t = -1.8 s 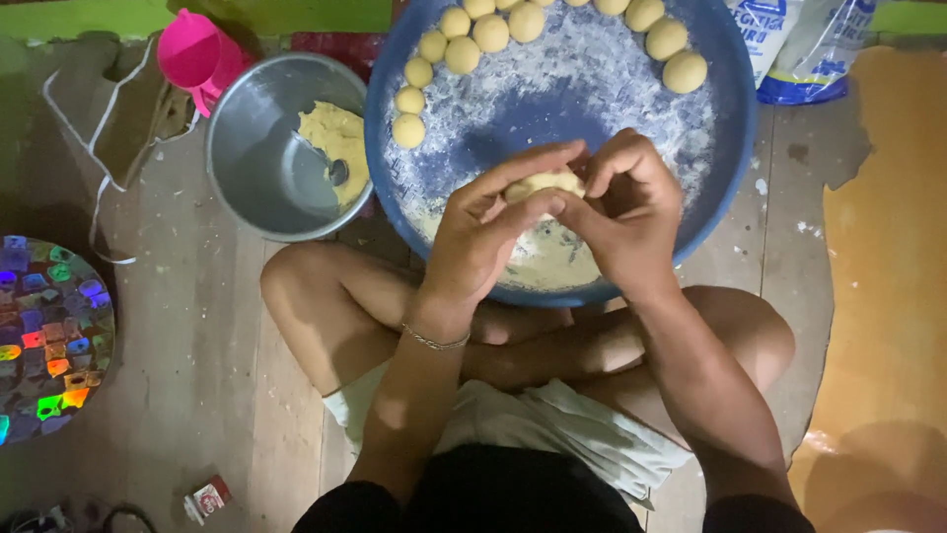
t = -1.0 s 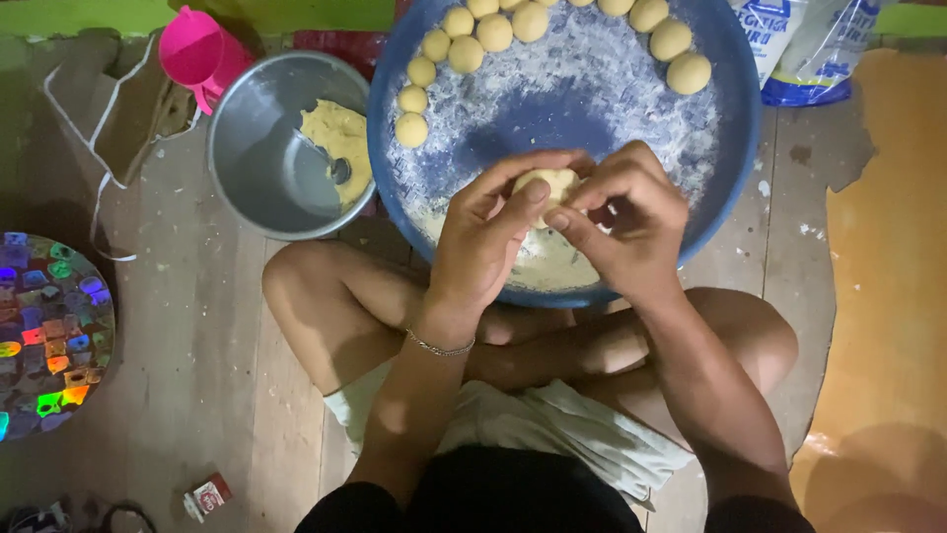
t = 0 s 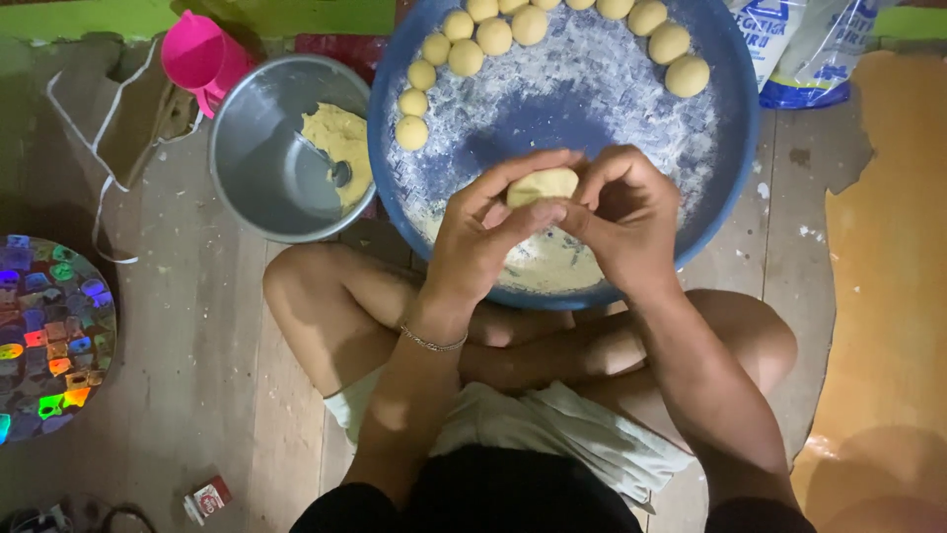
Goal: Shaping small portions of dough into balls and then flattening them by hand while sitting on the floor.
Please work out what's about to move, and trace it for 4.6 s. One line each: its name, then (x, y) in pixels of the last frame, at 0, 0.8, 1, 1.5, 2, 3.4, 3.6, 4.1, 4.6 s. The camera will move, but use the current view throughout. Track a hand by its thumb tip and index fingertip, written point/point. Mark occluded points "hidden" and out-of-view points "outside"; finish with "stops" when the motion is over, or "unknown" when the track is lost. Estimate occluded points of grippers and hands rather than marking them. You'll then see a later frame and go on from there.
small yellow dough ball: (542, 188) (551, 187) (537, 186) (548, 193) (535, 194) (531, 193) (530, 192) (519, 198) (515, 199)
left hand: (559, 213)/(565, 156) (557, 217)/(568, 156) (540, 193)/(549, 139) (556, 198)/(570, 148) (538, 190)/(543, 152) (532, 192)/(553, 144) (543, 193)/(544, 154) (527, 201)/(526, 135) (490, 174)/(498, 115)
right hand: (553, 211)/(586, 213) (564, 187)/(578, 192) (577, 191)/(567, 187) (557, 209)/(571, 201) (569, 212)/(569, 199) (575, 193)/(575, 190) (568, 210)/(565, 202) (527, 219)/(537, 200) (538, 217)/(544, 186)

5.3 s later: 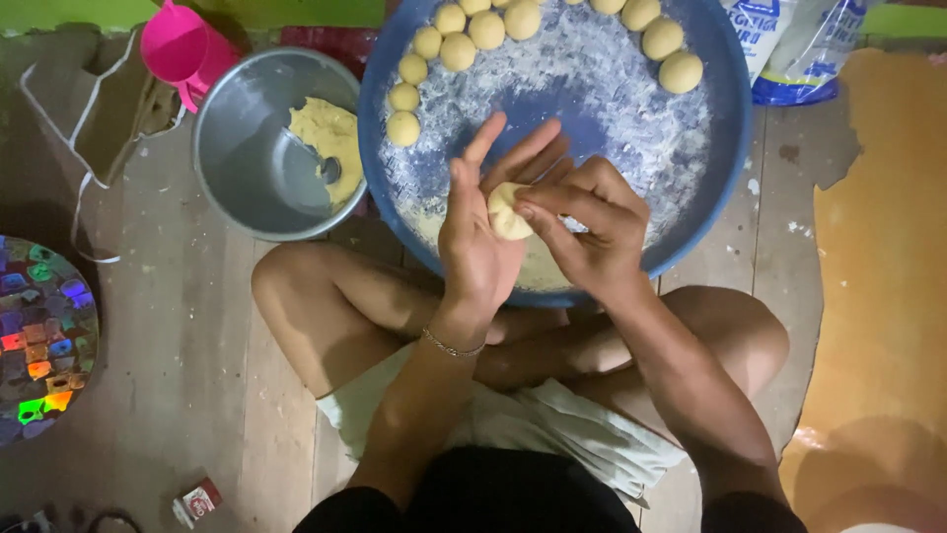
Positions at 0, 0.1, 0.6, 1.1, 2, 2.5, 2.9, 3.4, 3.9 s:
small yellow dough ball: (511, 210) (523, 204) (521, 195) (527, 211) (500, 203) (531, 222) hidden hidden hidden
left hand: (451, 168)/(501, 113) (438, 172)/(498, 106) (452, 170)/(502, 112) (487, 155)/(563, 143) (490, 155)/(517, 107) (504, 150)/(562, 161) (518, 173)/(545, 137) (440, 218)/(479, 135) (451, 175)/(565, 129)
right hand: (520, 209)/(524, 195) (514, 227)/(533, 175) (540, 209)/(541, 134) (537, 206)/(541, 174) (489, 234)/(512, 157) (544, 253)/(523, 195) (489, 209)/(478, 141) (427, 248)/(395, 192) (477, 222)/(449, 182)

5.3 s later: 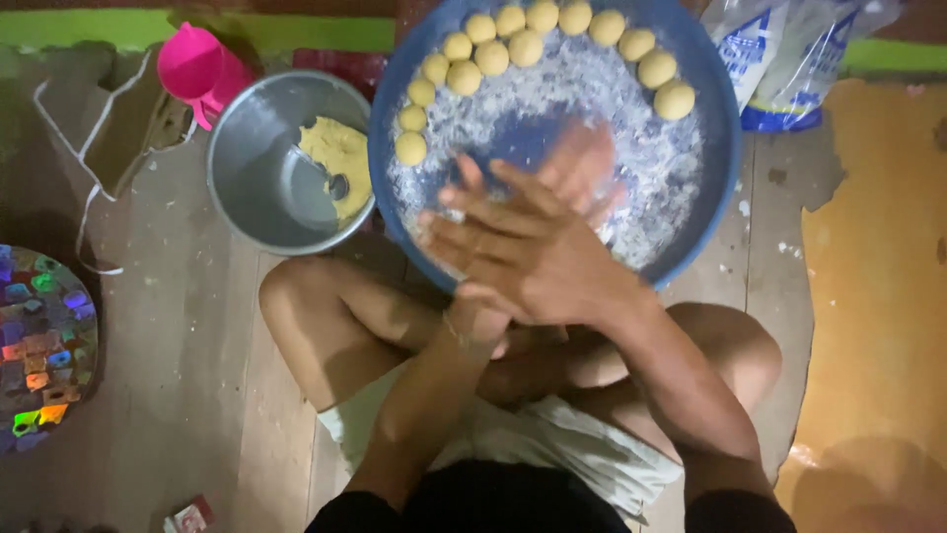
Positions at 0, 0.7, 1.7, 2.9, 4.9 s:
left hand: (423, 139)/(554, 89) (496, 187)/(483, 175) (482, 172)/(569, 162) (433, 149)/(578, 131) (430, 141)/(570, 110)
right hand: (465, 274)/(437, 235) (485, 243)/(462, 207) (494, 237)/(463, 195) (486, 259)/(458, 212) (493, 234)/(464, 202)

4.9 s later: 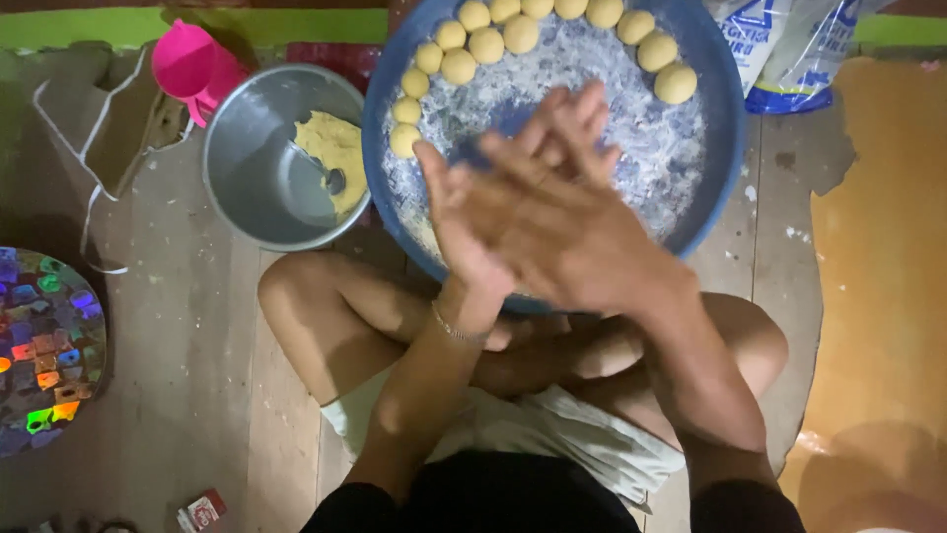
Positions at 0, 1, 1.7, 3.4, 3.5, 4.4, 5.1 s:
left hand: (423, 143)/(563, 109) (424, 143)/(560, 105) (458, 143)/(589, 123) (486, 179)/(538, 120) (423, 144)/(554, 115) (464, 130)/(544, 99) (432, 138)/(537, 91)
right hand: (486, 234)/(456, 202) (468, 260)/(435, 221) (521, 226)/(477, 156) (487, 250)/(446, 212) (491, 250)/(449, 211) (577, 236)/(552, 103) (482, 228)/(462, 190)

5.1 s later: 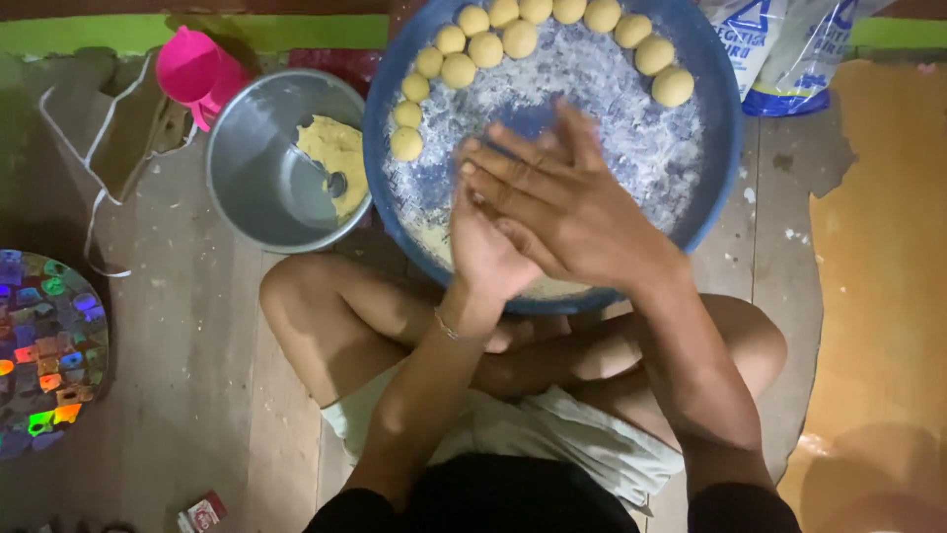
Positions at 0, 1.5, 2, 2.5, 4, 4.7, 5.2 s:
small yellow dough ball: hidden hidden (532, 218) (484, 212) (486, 208) (499, 215) (481, 197)
left hand: (432, 139)/(536, 92) (455, 147)/(550, 124) (464, 145)/(560, 109) (420, 136)/(500, 82) (452, 143)/(481, 79) (454, 132)/(520, 88) (412, 143)/(480, 84)
right hand: (482, 228)/(462, 190) (506, 206)/(488, 140) (569, 199)/(525, 134) (552, 208)/(475, 170) (544, 204)/(484, 158) (567, 192)/(484, 173) (528, 238)/(511, 153)

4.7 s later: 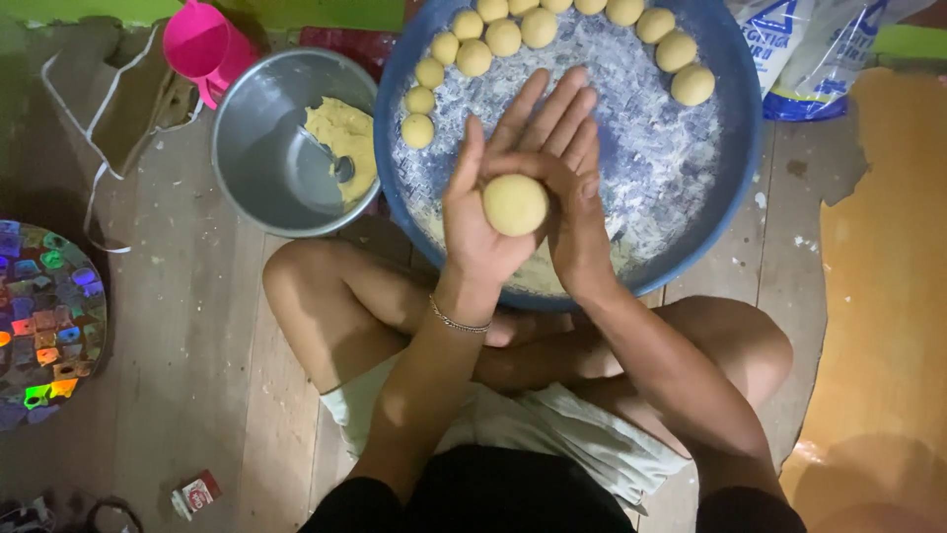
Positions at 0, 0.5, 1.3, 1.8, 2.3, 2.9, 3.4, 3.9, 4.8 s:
small yellow dough ball: (515, 204) (497, 185) (500, 196) (528, 212) (527, 206) (539, 210) (537, 220) (557, 232) (559, 227)
left hand: (472, 115)/(542, 71) (427, 126)/(501, 65) (445, 110)/(545, 74) (474, 121)/(589, 112) (443, 137)/(567, 98) (443, 172)/(552, 126) (460, 140)/(575, 121) (494, 144)/(594, 152) (510, 154)/(617, 157)
right hand: (592, 183)/(502, 160) (547, 230)/(532, 140) (510, 239)/(522, 122) (507, 257)/(534, 150) (497, 220)/(512, 178) (498, 211)/(514, 154) (581, 216)/(524, 178) (581, 219)/(529, 214) (526, 281)/(523, 245)

